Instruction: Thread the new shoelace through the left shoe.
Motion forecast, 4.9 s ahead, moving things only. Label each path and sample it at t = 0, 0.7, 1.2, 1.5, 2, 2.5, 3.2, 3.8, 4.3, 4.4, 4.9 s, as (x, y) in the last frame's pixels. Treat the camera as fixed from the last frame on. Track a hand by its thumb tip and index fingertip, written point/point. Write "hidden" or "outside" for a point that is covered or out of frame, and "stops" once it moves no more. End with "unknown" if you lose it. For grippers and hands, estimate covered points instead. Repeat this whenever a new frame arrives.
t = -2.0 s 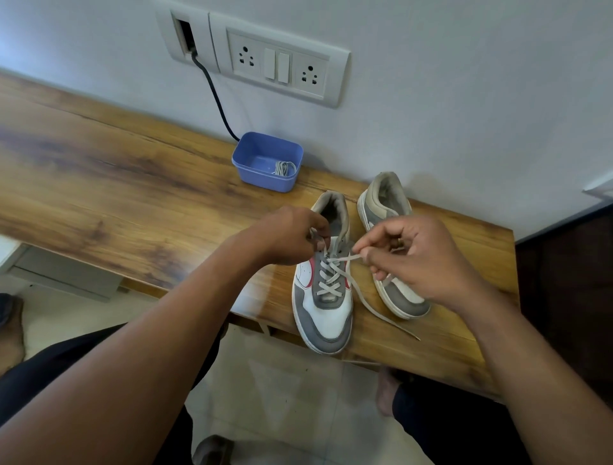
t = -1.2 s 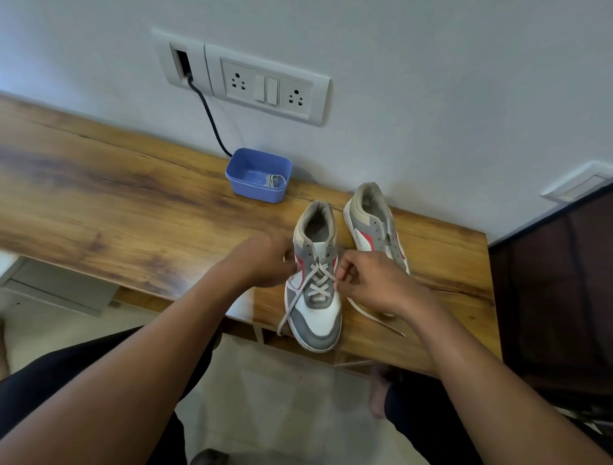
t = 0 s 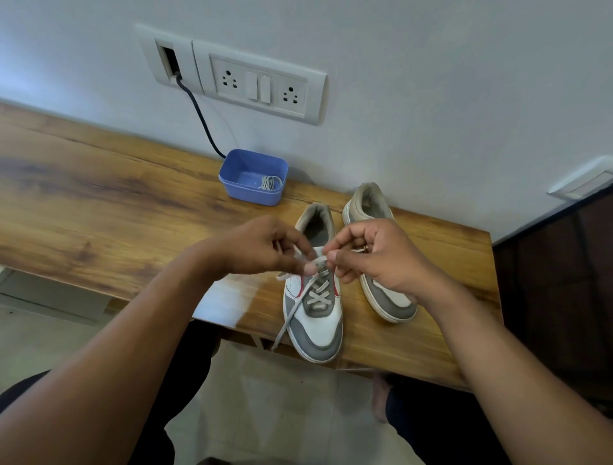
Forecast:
left hand: (309, 270)/(308, 265) (308, 240)/(300, 243) (309, 235)/(303, 235) (302, 243)/(292, 251) (298, 257)/(297, 263) (300, 253)/(299, 259) (306, 257)/(305, 258) (303, 253)/(301, 252) (306, 260)/(303, 258) (307, 259)/(302, 241) (305, 267)/(308, 248)
right hand: (332, 256)/(330, 253) (306, 240)/(309, 233) (315, 239)/(319, 229) (317, 239)/(316, 234) (317, 261)/(311, 258) (316, 261)/(313, 257) (318, 260)/(310, 252) (318, 260)/(311, 254) (330, 255)/(316, 253) (327, 257)/(315, 254) (314, 266)/(313, 264)

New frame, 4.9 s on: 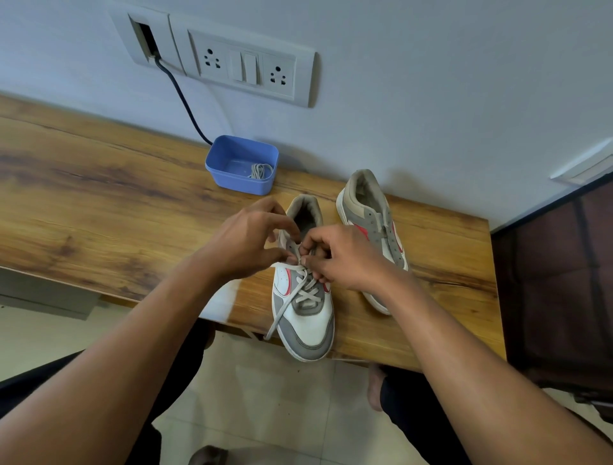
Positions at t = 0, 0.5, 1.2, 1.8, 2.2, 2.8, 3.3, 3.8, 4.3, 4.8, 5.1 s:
off-white flat shoelace: (305, 279) (304, 271) (306, 273) (305, 273) (304, 275) (307, 276) (303, 271) (301, 275) (272, 318) (296, 278) (304, 279)
left hand: (296, 259)/(298, 239) (291, 244)/(299, 244) (290, 240)/(299, 242) (292, 239)/(301, 244) (291, 241)/(299, 246) (296, 262)/(292, 270) (272, 245)/(278, 242) (293, 257)/(303, 245) (292, 261)/(296, 250) (257, 270)/(253, 267) (255, 266)/(258, 258)
right hand: (305, 258)/(303, 257) (317, 254)/(320, 249) (342, 239)/(342, 238) (345, 242)/(344, 240) (342, 245)/(339, 234) (306, 258)/(301, 243) (306, 244)/(311, 248) (307, 240)/(318, 255) (286, 301)/(280, 304) (291, 281)/(317, 301) (340, 274)/(342, 283)

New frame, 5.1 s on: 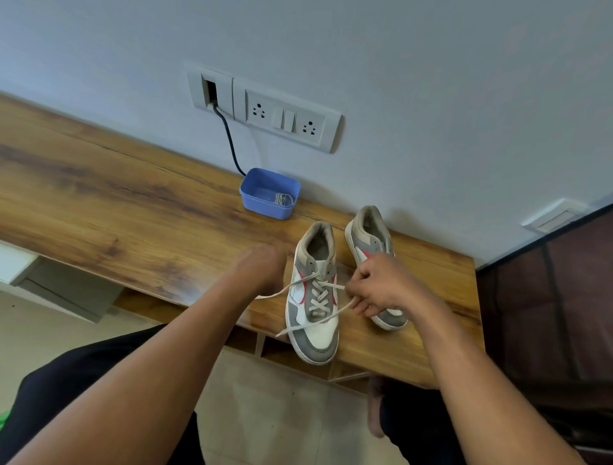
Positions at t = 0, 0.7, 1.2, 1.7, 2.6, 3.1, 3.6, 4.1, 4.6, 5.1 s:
white and grey sneaker: (312, 293) (320, 291) (327, 291) (320, 293) (315, 295) (314, 295) (313, 294) (311, 299) (317, 296) (321, 292)
off-white flat shoelace: (319, 290) (327, 289) (337, 290) (328, 297) (321, 292) (319, 293) (320, 292) (318, 295) (322, 295) (330, 288)
left hand: (277, 277)/(280, 271) (325, 288)/(325, 285) (348, 291)/(346, 292) (342, 287)/(344, 286) (320, 270)/(321, 265) (322, 272)/(323, 266) (321, 271)/(323, 266) (321, 274)/(322, 268) (327, 269)/(327, 272) (321, 255)/(319, 259)
right hand: (351, 287)/(352, 295) (360, 271)/(361, 274) (358, 251)/(363, 242) (356, 248)/(359, 241) (341, 270)/(342, 271) (337, 278)/(338, 278) (336, 275)/(337, 270) (331, 276)/(336, 272) (332, 265)/(341, 271) (337, 263)/(341, 253)

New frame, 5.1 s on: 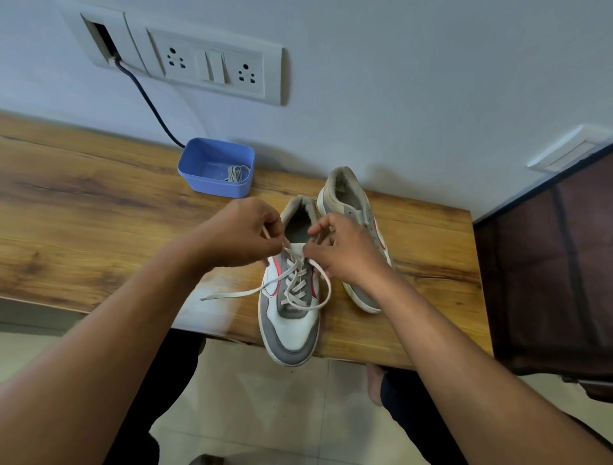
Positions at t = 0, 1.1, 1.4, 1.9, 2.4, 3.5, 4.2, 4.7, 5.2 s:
left hand: (280, 241)/(278, 246) (261, 245)/(260, 249) (267, 248)/(263, 253) (245, 238)/(240, 242) (234, 229)/(234, 235) (281, 278)/(280, 277) (295, 234)/(306, 228) (291, 248)/(294, 245) (307, 252)/(301, 258)
right hand: (303, 247)/(308, 233) (306, 234)/(296, 245) (307, 230)/(297, 245) (307, 242)/(308, 251) (307, 243)/(309, 251) (325, 310)/(326, 316) (320, 267)/(319, 273) (344, 259)/(341, 261) (314, 246)/(315, 237)

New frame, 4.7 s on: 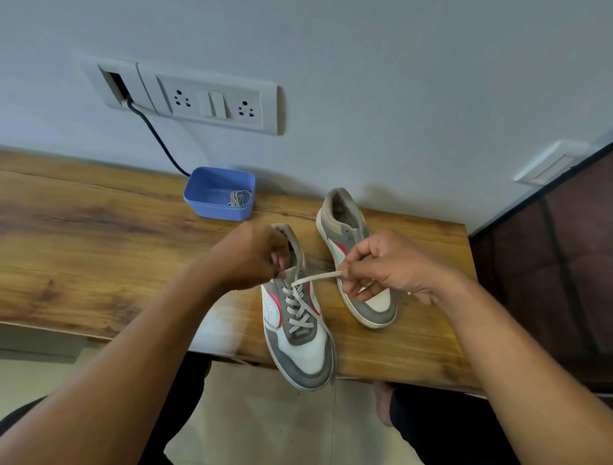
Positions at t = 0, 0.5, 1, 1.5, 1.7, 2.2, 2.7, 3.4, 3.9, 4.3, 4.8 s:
left hand: (291, 267)/(294, 264) (306, 271)/(301, 276) (293, 255)/(291, 259) (288, 270)/(291, 273) (290, 272)/(290, 273) (291, 274)/(292, 272) (291, 275)/(289, 273) (296, 275)/(297, 271) (295, 274)/(293, 273) (299, 273)/(298, 278) (295, 272)/(292, 273)
right hand: (342, 276)/(339, 277) (313, 265)/(313, 256) (310, 246)/(315, 236) (324, 261)/(322, 260) (315, 267)/(314, 270) (308, 269)/(307, 273) (302, 272)/(297, 276) (316, 267)/(311, 273) (307, 273)/(301, 273) (305, 259)/(310, 255) (308, 260)/(306, 266)

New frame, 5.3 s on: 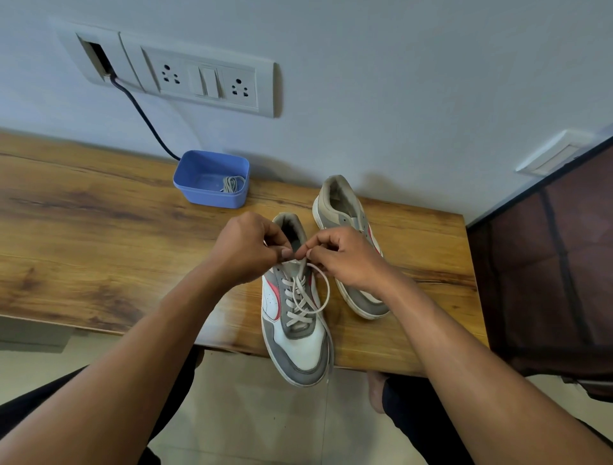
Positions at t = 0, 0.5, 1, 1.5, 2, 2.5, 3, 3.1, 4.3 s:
white and grey sneaker: (295, 302) (295, 302) (293, 301) (291, 300) (291, 301) (289, 301) (286, 300) (286, 301) (278, 308)
off-white flat shoelace: (302, 295) (302, 294) (298, 291) (297, 292) (295, 293) (293, 292) (292, 290) (293, 291) (279, 315)
left hand: (289, 252)/(290, 251) (297, 260)/(294, 260) (250, 258)/(249, 262) (281, 248)/(279, 249) (283, 252)/(275, 251) (269, 254)/(261, 257) (243, 237)/(237, 243) (256, 248)/(251, 254) (313, 295)/(309, 294)
right hand: (310, 250)/(299, 257) (309, 252)/(301, 255) (308, 238)/(298, 255) (302, 236)/(295, 255) (302, 237)/(298, 257) (295, 247)/(297, 258) (305, 259)/(297, 259) (308, 259)/(298, 259) (301, 261)/(300, 258)

